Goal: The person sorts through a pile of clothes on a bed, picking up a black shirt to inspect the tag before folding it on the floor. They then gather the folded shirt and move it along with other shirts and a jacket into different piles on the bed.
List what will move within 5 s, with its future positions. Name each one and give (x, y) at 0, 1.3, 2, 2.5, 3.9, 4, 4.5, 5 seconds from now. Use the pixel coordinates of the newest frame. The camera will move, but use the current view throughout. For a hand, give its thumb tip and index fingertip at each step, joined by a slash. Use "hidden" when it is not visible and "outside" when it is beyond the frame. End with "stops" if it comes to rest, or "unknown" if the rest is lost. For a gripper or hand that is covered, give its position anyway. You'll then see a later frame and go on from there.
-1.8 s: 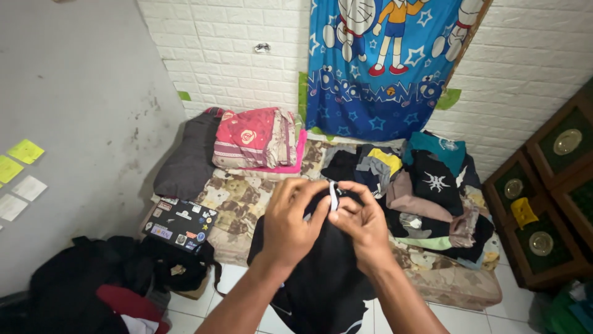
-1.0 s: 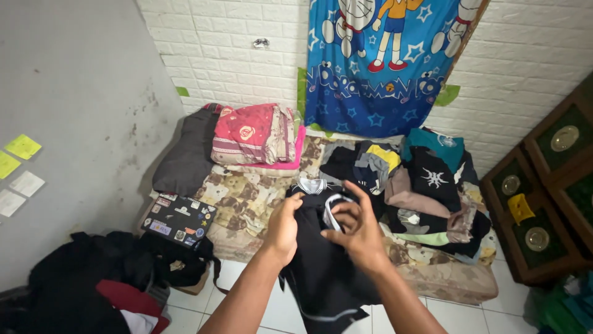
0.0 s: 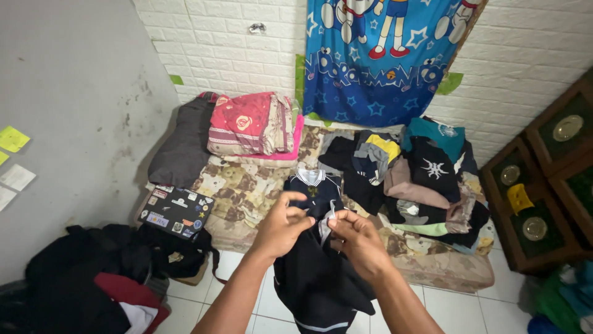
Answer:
left hand: (314, 222)/(313, 205) (318, 216)/(313, 213) (322, 218)/(311, 213) (322, 216)/(309, 208) (325, 216)/(315, 190) (324, 215)/(315, 189) (326, 214)/(315, 194) (322, 215)/(314, 202)
right hand: (331, 222)/(331, 222) (333, 222)/(333, 223) (331, 221)/(329, 223) (331, 221)/(332, 220) (333, 222)/(337, 213) (337, 219)/(342, 211) (338, 216)/(343, 212) (333, 221)/(338, 207)

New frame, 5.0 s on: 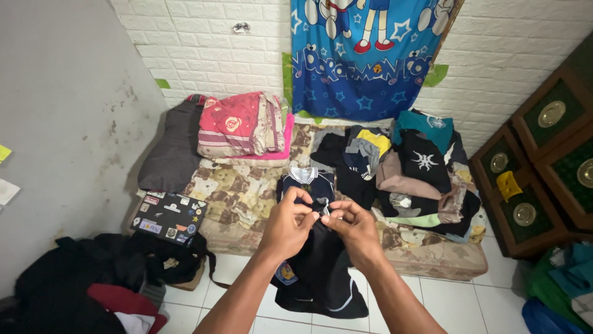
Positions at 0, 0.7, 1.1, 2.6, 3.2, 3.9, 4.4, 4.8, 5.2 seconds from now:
black shirt with white trim: (321, 266) (323, 261) (324, 264) (318, 275) (316, 268) (315, 270) stops
left hand: (316, 213)/(308, 201) (314, 214)/(304, 208) (317, 214)/(306, 207) (318, 217)/(307, 213) (320, 220)/(307, 215) (319, 221)/(318, 210) (324, 227)/(342, 214) (332, 224)/(336, 217) (325, 228)/(329, 219)
right hand: (327, 219)/(332, 205) (345, 212)/(347, 212) (332, 226)/(334, 223) (332, 219)/(328, 223) (329, 222)/(327, 223) (322, 231)/(334, 221) (329, 231)/(340, 226) (335, 228)/(348, 226) (332, 231)/(345, 228)

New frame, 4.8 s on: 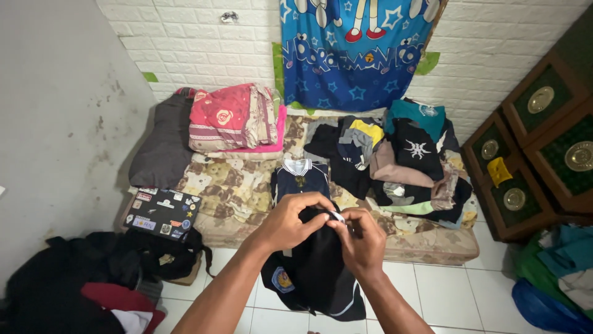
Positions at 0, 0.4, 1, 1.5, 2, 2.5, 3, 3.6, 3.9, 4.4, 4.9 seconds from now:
black shirt with white trim: (315, 269) (311, 268) (311, 274) (314, 274) (312, 275) (311, 272) (312, 272) (314, 259) (311, 262) (319, 260) (309, 253)
left hand: (327, 218)/(332, 211) (321, 222)/(324, 213) (327, 226)/(334, 216) (331, 215)/(331, 212) (332, 213)/(330, 210) (325, 210)/(322, 205) (326, 207)/(323, 200) (321, 201)/(318, 193) (323, 208)/(323, 202) (344, 223)/(313, 224) (292, 199)/(296, 188)
right hand: (330, 221)/(343, 219) (328, 224)/(340, 221) (330, 225)/(342, 222) (333, 217)/(347, 215) (333, 214)/(346, 214) (333, 211)/(340, 207) (336, 206)/(342, 206) (336, 205)/(334, 206) (335, 209)/(331, 211) (343, 183)/(336, 189) (319, 222)/(326, 206)

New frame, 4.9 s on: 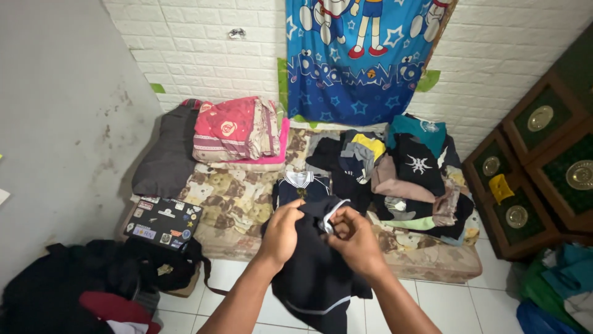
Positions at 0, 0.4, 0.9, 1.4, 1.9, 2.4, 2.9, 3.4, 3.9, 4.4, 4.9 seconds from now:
black shirt with white trim: (313, 269) (298, 271) (313, 278) (314, 294) (313, 275) (318, 291) (312, 282) (318, 292) (314, 292) (319, 287) (317, 301)
left hand: (297, 214)/(301, 203) (280, 205)/(289, 200) (299, 239)/(296, 221) (302, 240)/(308, 241) (316, 244)/(306, 238) (315, 242)/(308, 236) (320, 241)/(313, 236) (318, 242)/(309, 238) (315, 240)/(305, 238) (318, 246)/(312, 241) (319, 244)/(320, 237)
right hand: (323, 237)/(330, 221) (339, 245)/(344, 241) (335, 239)/(337, 242) (331, 247)/(330, 251) (324, 246)/(326, 248) (328, 240)/(330, 242) (331, 238)/(332, 241) (327, 246)/(328, 243) (331, 244)/(334, 244) (335, 242)/(337, 243) (338, 248)/(339, 245)

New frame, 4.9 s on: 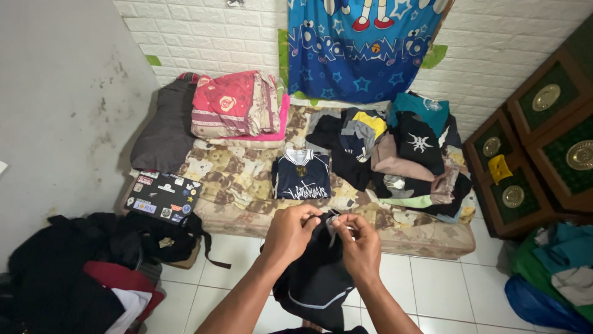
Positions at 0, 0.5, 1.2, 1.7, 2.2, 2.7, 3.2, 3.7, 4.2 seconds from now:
left hand: (318, 219)/(319, 212) (325, 222)/(320, 221) (321, 220)/(314, 223) (322, 220)/(318, 223) (322, 222)/(320, 226) (323, 232)/(337, 211) (323, 221)/(321, 216) stops
right hand: (336, 222)/(337, 220) (334, 224)/(337, 221) (337, 223)/(339, 220) (333, 223)/(336, 221) (326, 231)/(339, 219) (327, 235)/(340, 221) (327, 228)/(337, 208) (323, 224)/(332, 219) (328, 219)/(334, 217)

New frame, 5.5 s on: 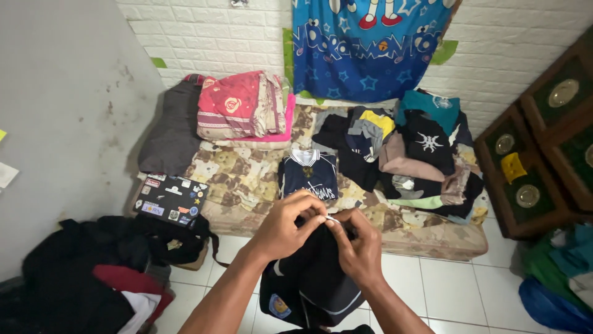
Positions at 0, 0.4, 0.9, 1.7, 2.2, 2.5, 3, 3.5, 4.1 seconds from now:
black shirt with white trim: (313, 276) (316, 276) (314, 276) (315, 272) (318, 263) (312, 266) (317, 252) (314, 261) (308, 258)
left hand: (324, 218)/(323, 213) (324, 219)/(323, 214) (323, 218)/(321, 214) (327, 205)/(322, 203) (321, 206)/(324, 212) (317, 204)/(319, 208) (320, 237)/(312, 225) (302, 219)/(311, 201) (304, 231)/(311, 207)
right hand: (328, 221)/(333, 222) (335, 222)/(341, 221) (333, 224)/(336, 223) (333, 210)/(334, 209) (335, 206)/(330, 206) (328, 208)/(324, 210) (350, 186)/(347, 190) (321, 230)/(331, 219) (344, 214)/(336, 212)

